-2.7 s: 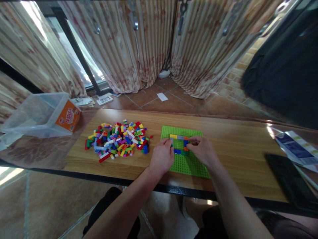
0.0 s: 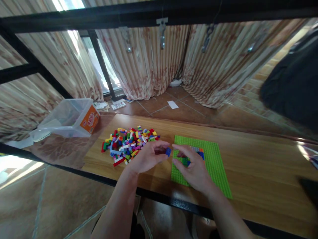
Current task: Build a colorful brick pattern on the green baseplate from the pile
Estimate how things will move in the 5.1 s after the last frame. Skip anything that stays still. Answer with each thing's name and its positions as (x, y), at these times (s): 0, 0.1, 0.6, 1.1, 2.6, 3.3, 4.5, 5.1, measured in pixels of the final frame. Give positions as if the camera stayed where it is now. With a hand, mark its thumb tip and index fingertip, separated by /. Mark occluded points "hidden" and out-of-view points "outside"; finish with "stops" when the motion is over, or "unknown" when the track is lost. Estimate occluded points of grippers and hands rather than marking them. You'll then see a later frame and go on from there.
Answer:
blue rectangular brick: (168, 152) (170, 156) (187, 153) (199, 148) hidden (193, 151) stops
left hand: (169, 158)/(172, 148) (172, 161)/(175, 147) (179, 158)/(181, 149) (179, 157)/(182, 153) (182, 158)/(184, 152) (194, 165)/(190, 150) stops
right hand: (174, 159)/(171, 147) (173, 163)/(168, 151) (188, 156)/(184, 151) (202, 151)/(198, 147) (200, 150)/(198, 147) (200, 149)/(200, 144) (196, 149)/(198, 145) (196, 149)/(197, 144)

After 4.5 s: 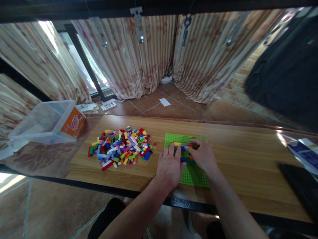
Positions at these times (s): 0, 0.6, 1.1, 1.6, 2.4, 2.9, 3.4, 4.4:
left hand: (184, 162)/(179, 148) (184, 162)/(180, 148) (184, 162)/(180, 148) (185, 162)/(179, 148) (176, 155)/(174, 143) (175, 150)/(174, 154) (172, 150)/(172, 154) (170, 148)/(170, 153)
right hand: (186, 145)/(188, 141) (186, 145)/(187, 141) (187, 148)/(187, 141) (186, 148)/(187, 139) (194, 143)/(192, 139) (183, 151)/(181, 144) stops

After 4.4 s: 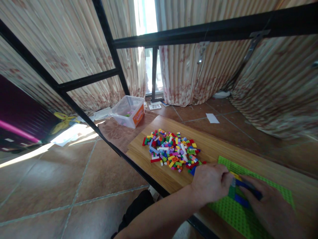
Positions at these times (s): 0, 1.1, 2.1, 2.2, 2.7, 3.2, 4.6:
small lime green brick: hidden hidden hidden hidden (208, 151) (246, 177) (212, 158)
left hand: (231, 175)/(227, 180) (150, 145)/(156, 141) (197, 154)/(195, 152) (197, 153)/(195, 152) (208, 150)/(210, 149) (250, 178)/(244, 172) (215, 157)/(216, 154)
right hand: (240, 186)/(238, 179) (241, 186)/(240, 179) (240, 183)/(237, 177) (240, 183)/(236, 176) (265, 183)/(259, 173) (247, 183)/(243, 172) (218, 168)/(218, 157)

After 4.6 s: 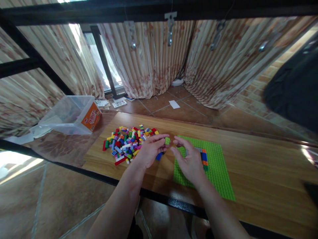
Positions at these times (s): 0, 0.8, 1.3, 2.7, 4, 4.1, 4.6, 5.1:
small lime green brick: (167, 141) (202, 154) stops
left hand: (169, 140)/(170, 137) (187, 154)/(192, 152) (187, 156)/(192, 153) (197, 167)/(197, 157) (198, 167)/(201, 155) (199, 168)/(201, 156) (199, 167)/(201, 156) (198, 167)/(199, 154)
right hand: (173, 148)/(172, 139) (202, 157)/(199, 152) (201, 157)/(198, 153) (201, 157)/(197, 152) (204, 151)/(202, 152) (204, 151)/(201, 152) (204, 151)/(202, 152) (204, 155)/(202, 152)

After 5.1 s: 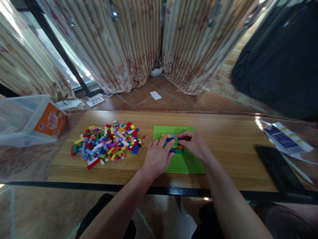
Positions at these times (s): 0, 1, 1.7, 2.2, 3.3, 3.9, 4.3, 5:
wide blue brick: (136, 149) (136, 149) (137, 150) (144, 146) (135, 154) stops
small orange brick: hidden hidden hidden hidden hidden hidden (122, 143) (190, 128)
left hand: (173, 153)/(174, 141) (160, 141)/(159, 132) (117, 129)/(118, 124) (124, 129)/(126, 125) (53, 132)/(54, 126) (53, 132)/(55, 128) (85, 127)/(90, 126) (150, 138)/(155, 138)
right hand: (179, 141)/(177, 138) (175, 137)/(177, 136) (136, 155)/(136, 147) (142, 150)/(141, 143) (123, 161)/(132, 152) (112, 155)/(112, 150) (125, 143)/(124, 139) (187, 131)/(189, 124)

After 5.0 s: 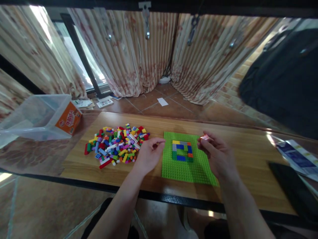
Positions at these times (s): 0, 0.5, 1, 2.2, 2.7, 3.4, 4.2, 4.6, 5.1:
small orange brick: (204, 137) (192, 146) (185, 149) (183, 151) stops
left hand: (164, 144)/(168, 144) (172, 149)/(175, 149) (175, 153)/(179, 149) (178, 157)/(180, 154) (179, 156)/(182, 150) (181, 159)/(184, 153) (180, 159)/(185, 155) (180, 159)/(185, 154) (179, 151)/(180, 153)
right hand: (202, 139)/(203, 133) (191, 150)/(187, 143) (186, 152)/(179, 145) (186, 148)/(184, 150) (189, 148)/(188, 149) (186, 147)/(186, 148) (186, 147)/(185, 150) (187, 147)/(186, 149) (186, 152)/(187, 149)

